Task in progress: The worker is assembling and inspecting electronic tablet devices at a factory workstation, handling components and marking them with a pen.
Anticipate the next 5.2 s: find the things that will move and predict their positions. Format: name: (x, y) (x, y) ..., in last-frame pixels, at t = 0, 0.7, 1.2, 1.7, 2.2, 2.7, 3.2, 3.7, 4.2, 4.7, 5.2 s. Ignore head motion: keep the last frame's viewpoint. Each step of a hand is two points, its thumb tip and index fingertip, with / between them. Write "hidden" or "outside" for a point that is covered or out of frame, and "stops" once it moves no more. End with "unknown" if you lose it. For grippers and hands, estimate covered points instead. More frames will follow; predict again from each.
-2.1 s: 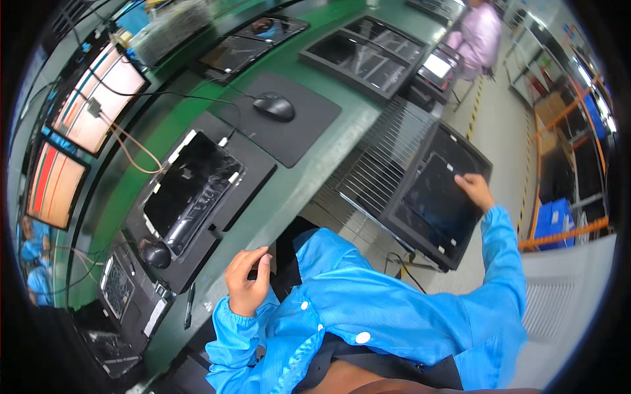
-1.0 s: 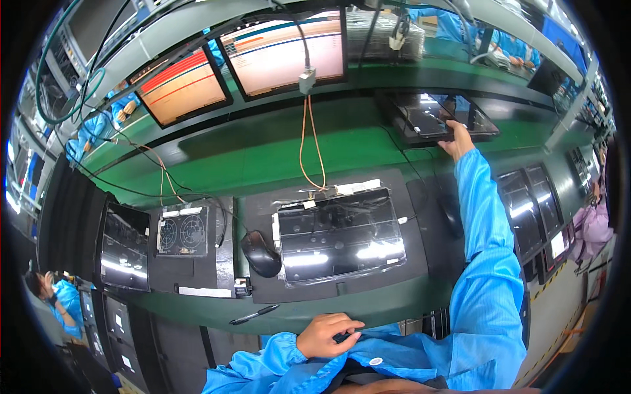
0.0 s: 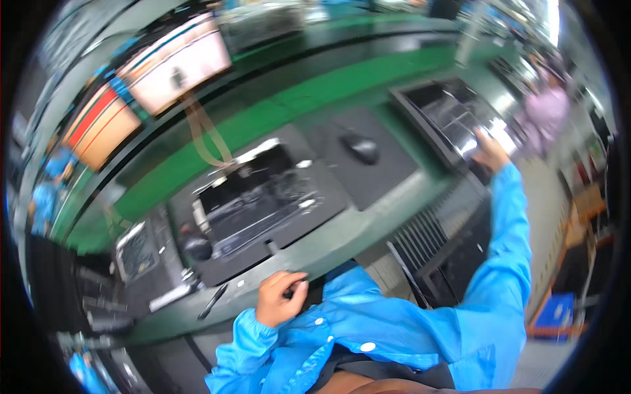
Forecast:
black tablet: (446, 113) (360, 132) (176, 340) (189, 335) (192, 334) (191, 337) (181, 346) (154, 334) (153, 325) (139, 264) (148, 261)
black cable with dark plug: (161, 246) (161, 246) (161, 246) (161, 246) (161, 246) (161, 248) (143, 297) (165, 323) (169, 307) hidden hidden
left hand: (303, 284)/(304, 277) (270, 298)/(259, 243) (193, 359)/(177, 347) (203, 356)/(189, 342) (205, 354)/(191, 340) (201, 358)/(190, 344) (201, 365)/(196, 353) (156, 348)/(152, 337) (154, 334)/(153, 320) (141, 267)/(148, 256) (156, 289)/(131, 273)
right hand: (475, 129)/(472, 135) (424, 138)/(424, 118) (196, 251)/(185, 230) (199, 248)/(187, 232) (200, 249)/(188, 232) (172, 242)/(160, 233) (154, 296)/(141, 291) (176, 327)/(167, 321) (182, 313)/(174, 308) (177, 275)/(164, 241) (184, 275)/(171, 246)

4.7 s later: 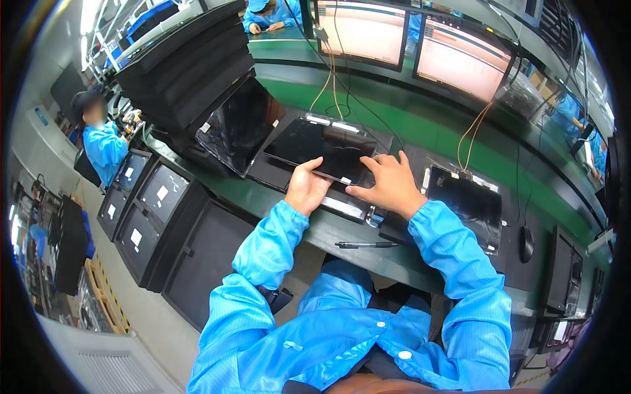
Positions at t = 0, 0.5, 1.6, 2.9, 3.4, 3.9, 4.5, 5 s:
black tablet: (321, 149) (324, 154) (336, 151) stops
black tablet in plastic film: (466, 205) (466, 205) (471, 210) (231, 236) (221, 234) (225, 231) (231, 240) (230, 241)
left hand: (319, 153)/(333, 152) (298, 177)/(285, 143) (456, 255)/(463, 217) (223, 255)/(218, 241) (207, 235)/(215, 234) (212, 244)/(212, 236) (203, 245)/(206, 244) (284, 248)/(280, 256)
right hand: (351, 192)/(366, 159) (349, 198)/(360, 167) (497, 229)/(498, 219) (523, 240)/(531, 228) (517, 242)/(525, 232) (533, 236)/(542, 225) (540, 241)/(548, 232) (496, 372)/(498, 382)

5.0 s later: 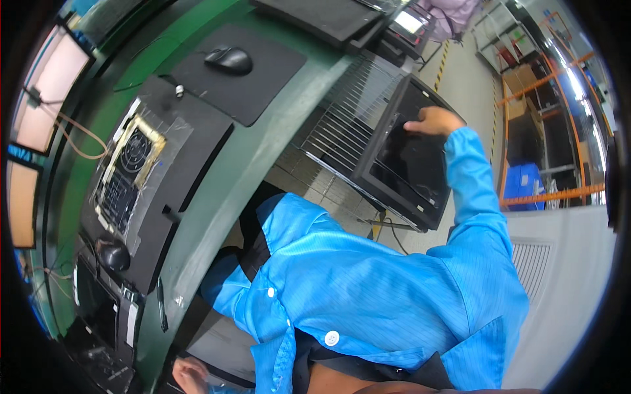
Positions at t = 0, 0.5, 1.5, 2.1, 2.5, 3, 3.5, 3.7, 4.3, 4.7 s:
black tablet in plastic film: (414, 163) (420, 154) (116, 271) (127, 271) (123, 258) (130, 172) (130, 181) stops
black cable with white plug: (179, 92) (179, 92) (134, 233) (130, 230) (149, 186) (182, 88) (167, 114) stops
left hand: (181, 368)/(194, 361) (267, 280)/(259, 262) (154, 319)/(146, 313) (158, 311)/(150, 302) (159, 283)/(156, 268) (148, 233)/(110, 222) (158, 232)/(110, 211) (159, 233)/(115, 212) (156, 235)/(119, 218) (153, 232)/(117, 217)
right hand: (405, 124)/(422, 118) (420, 126)/(426, 123) (132, 211)/(125, 208) (131, 226)/(122, 218) (143, 200)/(137, 193) (176, 94)/(168, 111) (189, 161)/(170, 131) (190, 157)/(173, 139) (198, 148)/(182, 134) (195, 145)/(181, 132)

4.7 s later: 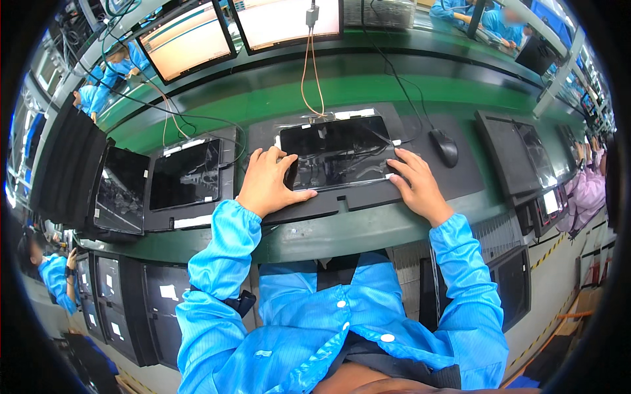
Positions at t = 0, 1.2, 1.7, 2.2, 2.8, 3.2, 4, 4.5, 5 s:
left hand: (309, 194)/(293, 157) (311, 195)/(296, 157) (294, 193)/(283, 158) (307, 197)/(291, 158) (310, 201)/(294, 161) (314, 202)/(296, 162) stops
right hand: (393, 178)/(392, 162) (358, 121)/(358, 115) (337, 115)/(339, 113) (363, 125)/(371, 119) (369, 123)/(368, 118) (346, 127)/(347, 125) (368, 129)/(376, 124) (358, 135)/(353, 122) (361, 135)/(355, 122)

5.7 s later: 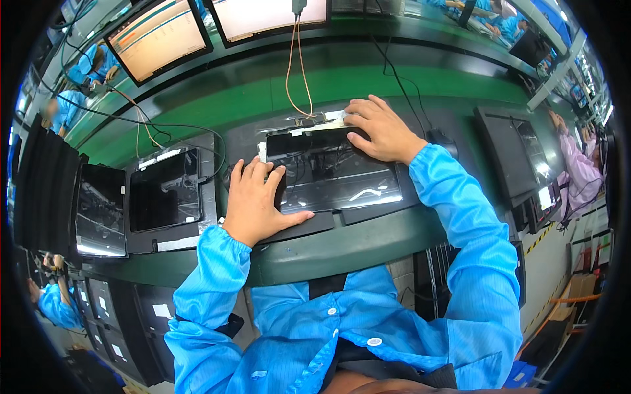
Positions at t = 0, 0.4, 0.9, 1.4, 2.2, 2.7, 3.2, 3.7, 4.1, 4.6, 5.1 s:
test probe with orange wires: (313, 119) (313, 119) (313, 119) (317, 118) (341, 121) (331, 118) (317, 119) stops
left hand: (306, 217)/(280, 168) (307, 214)/(281, 167) (308, 215)/(280, 169) (331, 142)/(326, 134) (337, 121)/(329, 124) (328, 115)/(320, 117) (315, 112)/(310, 117) (314, 114)/(310, 118) (313, 118)/(312, 108) (322, 135)/(328, 119) (317, 142)/(304, 120)
right hand: (351, 138)/(350, 123) (342, 134)/(344, 120) (358, 119)/(355, 111) (354, 117)/(351, 115) (347, 113)/(344, 109) (345, 111)/(343, 109) (348, 118)/(343, 116) (330, 125)/(340, 121) (328, 122)/(336, 126) (330, 120)/(328, 118) (327, 124)/(327, 120)

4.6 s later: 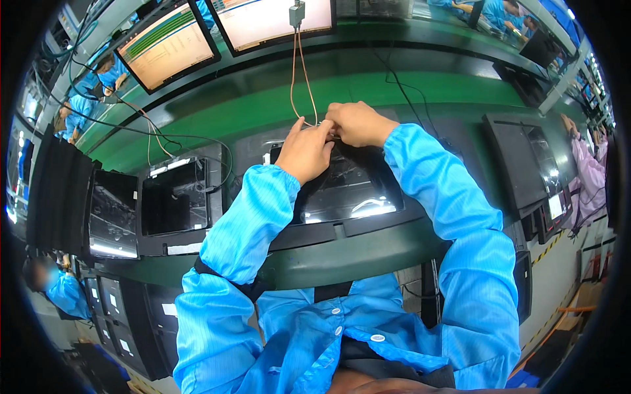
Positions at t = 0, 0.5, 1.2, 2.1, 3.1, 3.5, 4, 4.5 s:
test probe with orange wires: (322, 127) (318, 131) (305, 128) (315, 128) stops
small piece of pale tape: hidden hidden (303, 125) hidden (376, 168) (278, 258) (231, 277) (178, 279)
left hand: (327, 145)/(332, 129) (322, 153)/(308, 131) (323, 154)/(301, 113) (344, 157)/(343, 136) (366, 180)/(356, 155) (255, 261)/(274, 243) (241, 285)/(222, 268) (186, 279)/(173, 268)
right hand: (335, 130)/(334, 128) (331, 135)/(332, 131) (302, 130)/(300, 132) (380, 216)/(390, 194) (383, 176)/(375, 161) (284, 252)/(269, 247) (239, 280)/(239, 274) (173, 277)/(174, 270)

